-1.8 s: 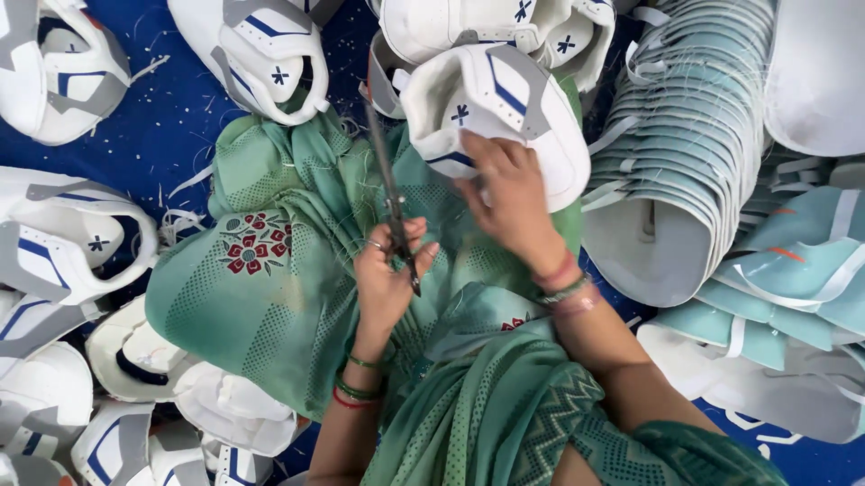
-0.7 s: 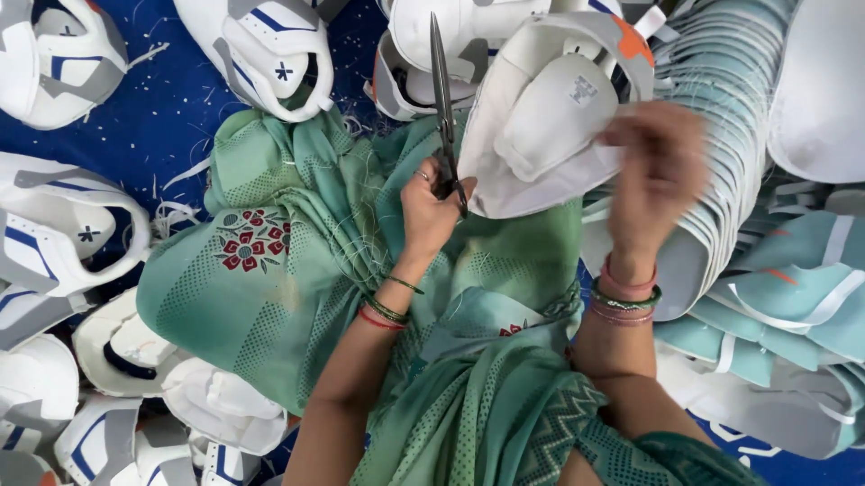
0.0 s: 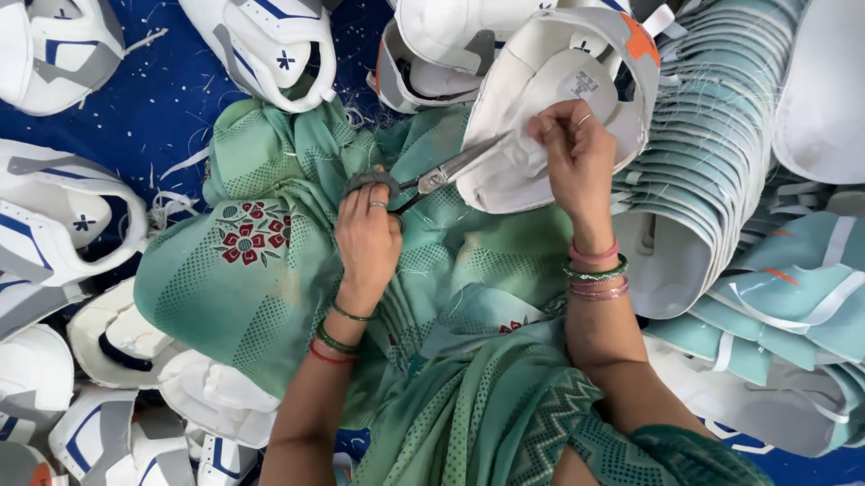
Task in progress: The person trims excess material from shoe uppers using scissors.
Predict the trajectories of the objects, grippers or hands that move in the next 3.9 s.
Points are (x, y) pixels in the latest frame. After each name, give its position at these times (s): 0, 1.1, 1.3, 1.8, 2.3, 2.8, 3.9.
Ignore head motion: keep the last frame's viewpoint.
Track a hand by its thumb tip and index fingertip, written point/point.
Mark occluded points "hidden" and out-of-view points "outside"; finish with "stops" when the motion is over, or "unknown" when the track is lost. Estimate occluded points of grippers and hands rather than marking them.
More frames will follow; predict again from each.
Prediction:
metal scissors: (432, 180) (436, 166) (437, 183) (440, 188) (437, 99) (387, 181) (434, 232)
white shoe upper with orange heel: (561, 108) (556, 110) (562, 108) (562, 109) (561, 110) (536, 79) (518, 70)
left hand: (387, 216)/(384, 179) (383, 185)/(386, 168) (384, 211)/(386, 189) (395, 218)/(393, 197) (484, 161)/(464, 149) (393, 234)/(371, 203) (394, 273)/(384, 244)
right hand: (544, 126)/(541, 120) (529, 144)/(534, 138) (538, 133)/(542, 127) (541, 129)/(542, 133) (627, 207)/(628, 195) (589, 120)/(576, 117) (575, 121)/(558, 99)

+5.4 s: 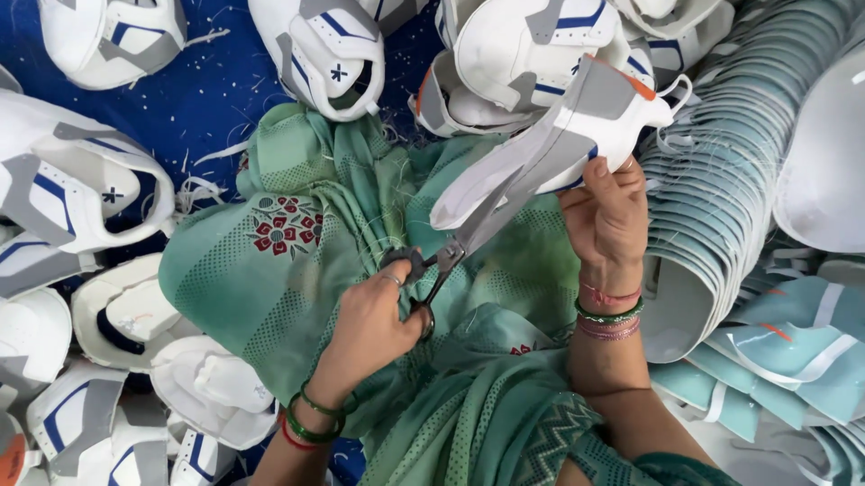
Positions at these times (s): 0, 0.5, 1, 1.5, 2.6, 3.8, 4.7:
metal scissors: (451, 252) (446, 263) (472, 282) (445, 244) (449, 248) (140, 328) (347, 176)
white shoe upper with orange heel: (557, 146) (553, 153) (542, 159) (559, 146) (563, 150) outside hidden
white shoe upper with orange heel: (319, 47) (319, 47) (319, 47) (319, 47) (319, 47) (310, 65) (451, 183)
left hand: (421, 308)/(410, 262) (414, 323)/(416, 274) (463, 353)/(467, 333) (418, 295)/(401, 259) (442, 315)/(450, 290) (201, 325)/(181, 314) (420, 251)/(426, 222)
right hand: (598, 162)/(593, 148) (596, 173)/(591, 155) (580, 176)/(580, 158) (546, 204)/(554, 181) (557, 213)/(567, 185) (374, 131)/(341, 116) (639, 155)/(600, 140)

